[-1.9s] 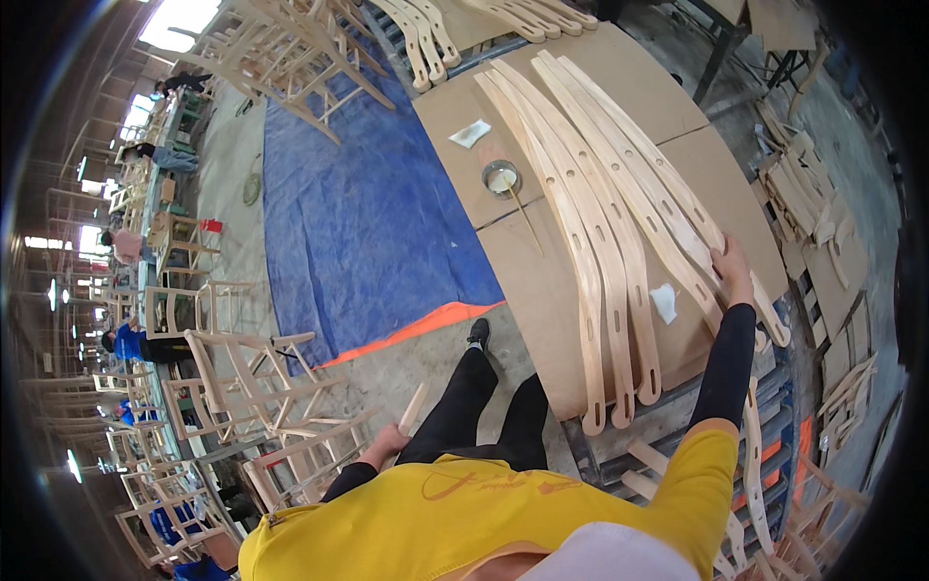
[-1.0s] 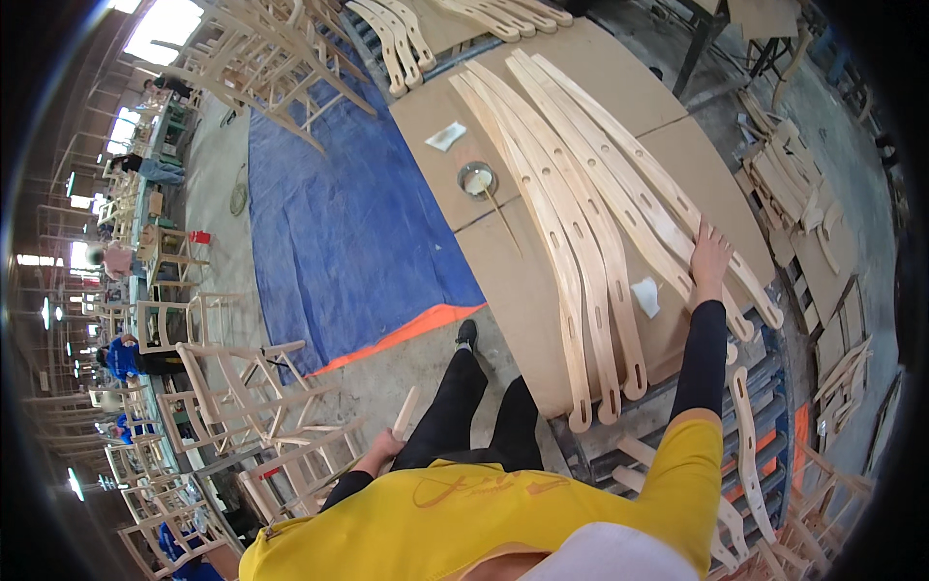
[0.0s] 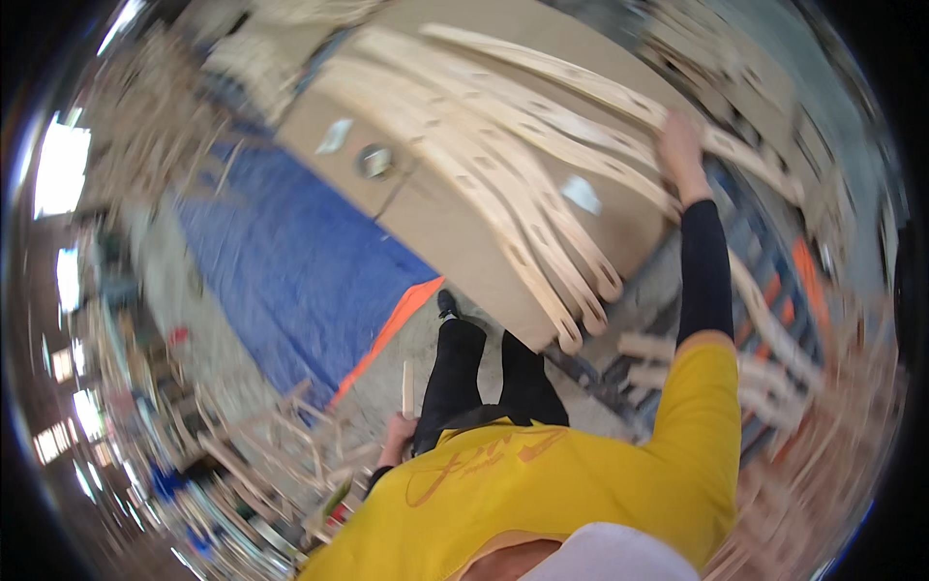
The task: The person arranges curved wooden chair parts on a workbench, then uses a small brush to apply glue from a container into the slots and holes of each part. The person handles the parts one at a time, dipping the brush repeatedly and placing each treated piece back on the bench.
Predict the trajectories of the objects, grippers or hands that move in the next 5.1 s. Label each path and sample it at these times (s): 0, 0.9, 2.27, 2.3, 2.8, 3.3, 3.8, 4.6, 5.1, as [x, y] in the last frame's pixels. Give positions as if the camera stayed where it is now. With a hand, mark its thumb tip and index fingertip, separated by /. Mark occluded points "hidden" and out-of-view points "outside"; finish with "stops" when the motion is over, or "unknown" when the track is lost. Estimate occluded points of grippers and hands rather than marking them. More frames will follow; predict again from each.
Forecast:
long curved wooden chair leg: [624, 99] [721, 349] [739, 349] stops
short wooden slat: [408, 399] [403, 322] [401, 315] [399, 317] [371, 338] [418, 264] [523, 46] [527, 54] hidden
left hand: [418, 417]/[402, 416] [399, 346]/[384, 333] [398, 335]/[389, 329] [396, 335]/[388, 329] [378, 344]/[391, 322] [336, 303]/[335, 285] [323, 306]/[325, 293] [331, 221]/[337, 208] [361, 172]/[375, 144]
right hand: [663, 133]/[669, 117] [684, 413]/[705, 411] [609, 365]/[631, 351] [595, 362]/[615, 346] [406, 340]/[398, 317] [438, 287]/[462, 272] [547, 75]/[563, 58] [530, 156]/[550, 145] [441, 205]/[428, 208]

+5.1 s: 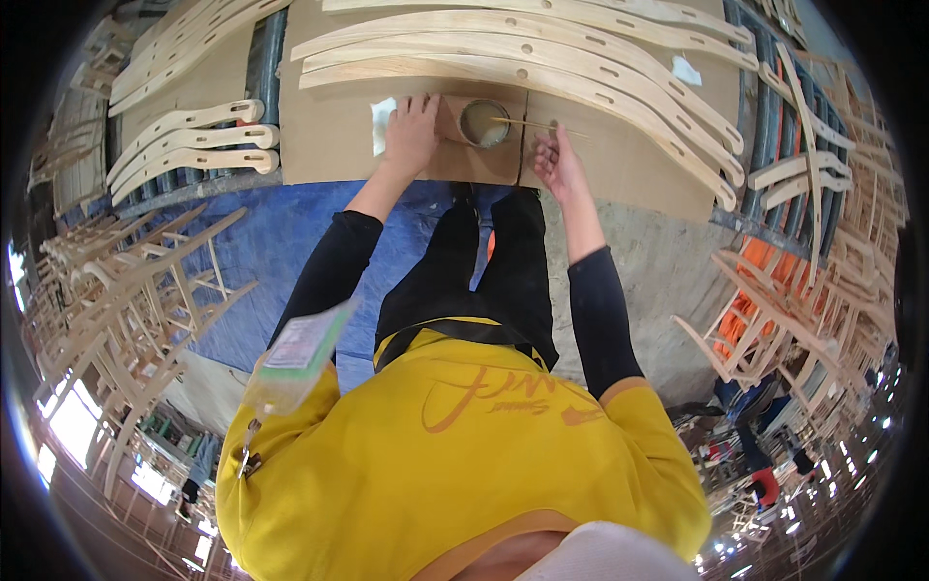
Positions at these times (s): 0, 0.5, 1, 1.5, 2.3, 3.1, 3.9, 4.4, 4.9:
glue pot with wooden handle: [479, 122] [507, 117] [530, 111] [530, 103] [527, 80] [510, 71] [565, 69] [618, 94] [675, 134]
thin glue brush: [540, 125] [601, 175] [641, 210] [636, 190] [660, 180] [624, 165] [655, 169] [683, 176] [722, 200]
left hand: [436, 137]/[437, 98] [471, 120]/[465, 116] [488, 77]/[492, 74] [490, 34]/[492, 30] [486, 5]/outside [461, 0]/outside outside [572, 30]/[571, 33] [642, 79]/[638, 80]
right hand: [559, 128]/[537, 138] [616, 170]/[598, 164] [631, 194]/[630, 184] [614, 163]/[617, 153] [634, 149]/[636, 137] [618, 144]/[622, 136] [653, 158]/[652, 149] [678, 172]/[673, 164] [706, 198]/[699, 191]

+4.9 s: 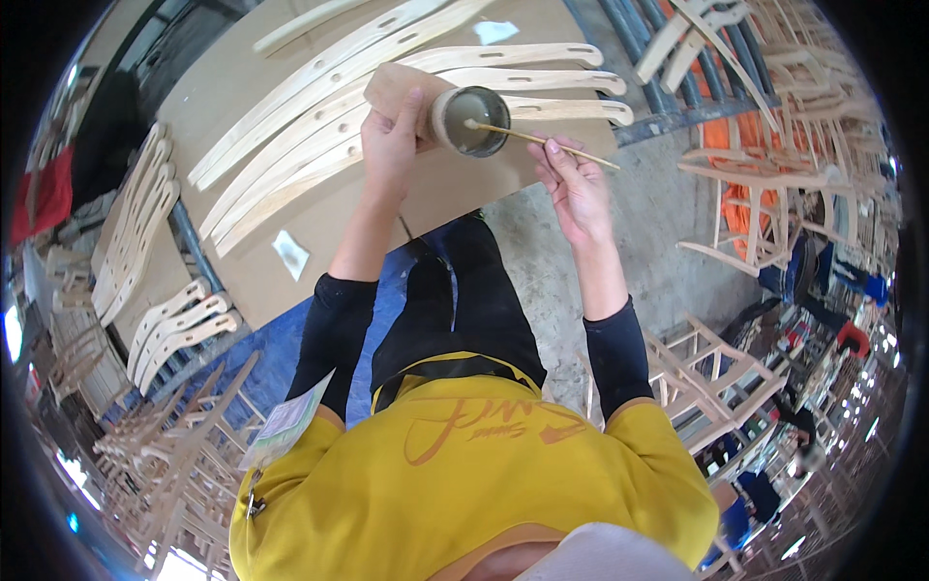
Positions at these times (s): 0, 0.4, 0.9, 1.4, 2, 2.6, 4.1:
glue pot with wooden handle: [462, 118] [512, 106] [550, 55] [570, 9] [532, 28] [519, 74] [475, 188]
thin glue brush: [543, 141] [609, 128] [673, 128] [687, 138] [633, 87] [589, 92] [650, 112]
left hand: [414, 92]/[421, 91] [475, 66]/[476, 69] outside outside outside [485, 43]/[486, 48] [436, 158]/[443, 156]
right hand: [556, 142]/[549, 140] [598, 123]/[599, 123] [653, 121]/[653, 117] [675, 126]/[672, 116] [651, 95]/[642, 87] [604, 94]/[596, 93] [641, 105]/[644, 111]

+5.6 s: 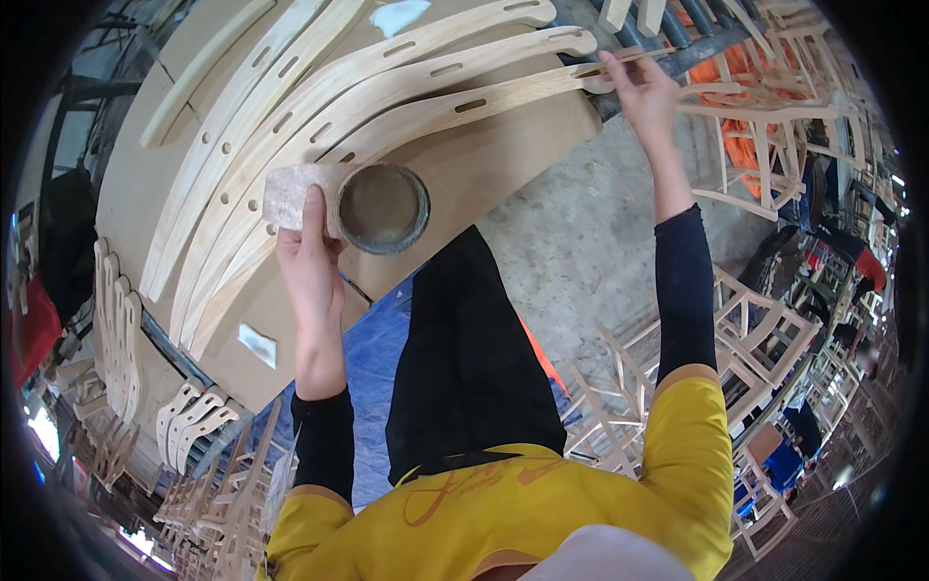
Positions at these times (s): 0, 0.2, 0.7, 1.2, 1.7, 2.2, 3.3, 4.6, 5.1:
glue pot with wooden handle: [372, 206] [370, 178] [422, 90] [441, 67] [448, 61] [433, 77] [362, 223] [338, 244] [286, 199]
thin glue brush: [627, 60] [630, 70] [575, 107] [602, 114] [596, 131] [556, 105] [526, 81] [512, 83] [420, 151]
left hand: [311, 190]/[327, 185] [313, 160]/[330, 156] [358, 58]/[369, 59] [365, 32]/[367, 31] [365, 27]/[372, 26] [362, 52]/[370, 51] [312, 219]/[320, 208] [291, 249]/[300, 239] [232, 206]/[246, 195]
right hand: [607, 59]/[613, 59] [636, 65]/[639, 63] [561, 109]/[568, 99] [573, 114]/[582, 103] [577, 126]/[583, 115] [587, 105]/[576, 99] [508, 83]/[519, 76] [493, 89]/[500, 86] [407, 151]/[416, 132]

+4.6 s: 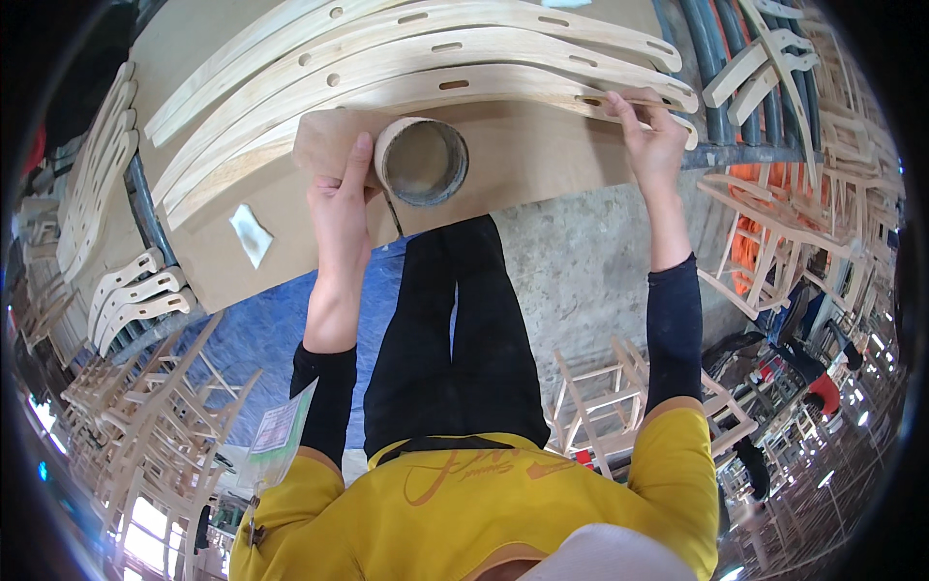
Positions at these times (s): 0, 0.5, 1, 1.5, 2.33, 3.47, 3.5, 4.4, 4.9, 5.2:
glue pot with wooden handle: [411, 158] [407, 80] [410, 69] [402, 87] [337, 168] [324, 183] [322, 183] [291, 93] [275, 54] [249, 81]
thin glue brush: [631, 102] [590, 111] [538, 89] [515, 83] [500, 64] [492, 69] [494, 70] [503, 26] outside [375, 42]
left hand: [361, 139]/[371, 136] [345, 56]/[359, 56] [344, 42]/[361, 38] [345, 71]/[358, 72] [288, 172]/[294, 162] [274, 190]/[282, 181] [272, 190]/[281, 180] [217, 94]/[246, 91] [194, 65]/[222, 55] [187, 83]/[216, 76]
right hand: [615, 98]/[619, 99] [580, 104]/[592, 94] [552, 83]/[550, 79] [545, 71]/[534, 73] [482, 64]/[499, 63] [474, 73]/[485, 73] [475, 73]/[488, 73] [482, 31]/[492, 20] outside [372, 28]/[389, 38]

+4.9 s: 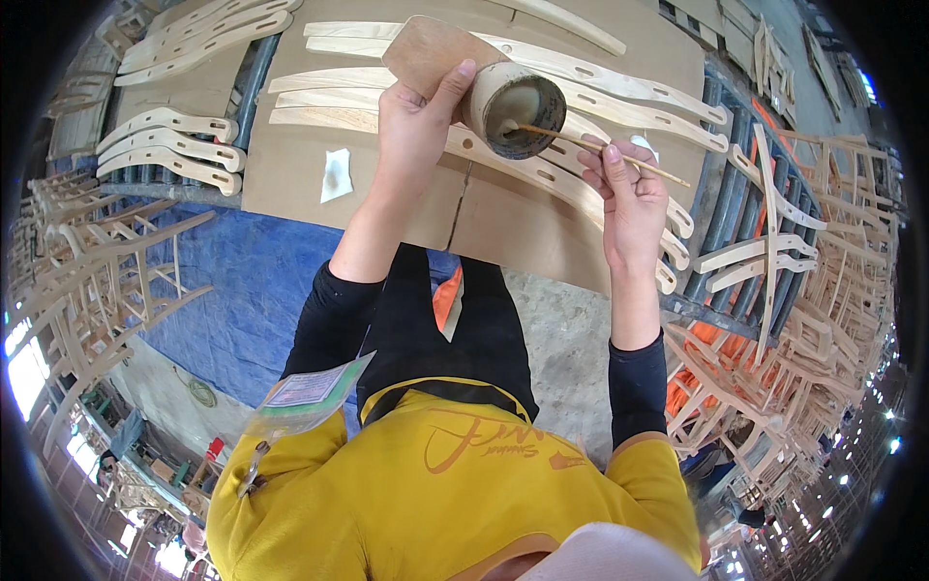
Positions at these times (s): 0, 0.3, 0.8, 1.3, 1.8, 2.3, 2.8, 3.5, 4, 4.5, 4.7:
glue pot with wooden handle: [508, 106] [466, 94] [423, 96] [382, 110] [360, 127] [346, 128] [351, 133] [499, 288] [584, 290] [630, 283] [646, 285]
thin glue brush: [599, 148] [552, 142] [488, 128] [536, 141] [512, 128] [512, 128] [510, 125] hidden hidden hidden hidden
left hand: [467, 64]/[473, 68] [430, 54]/[440, 64] [394, 63]/[404, 72] [355, 83]/[365, 89] [331, 102]/[340, 105] [317, 104]/[327, 107] [325, 107]/[335, 112] [517, 251]/[505, 246] [420, 132]/[426, 116] [421, 139]/[423, 128] [417, 144]/[426, 120]
right hand: [612, 148]/[607, 146] [559, 136]/[559, 144] [506, 128]/[507, 129] [536, 134]/[540, 137] [499, 128]/[514, 133] [500, 125]/[511, 133] [496, 125]/[507, 128] [569, 217]/[552, 212] [652, 269]/[646, 269] [691, 285]/[686, 265] [698, 289]/[692, 274]

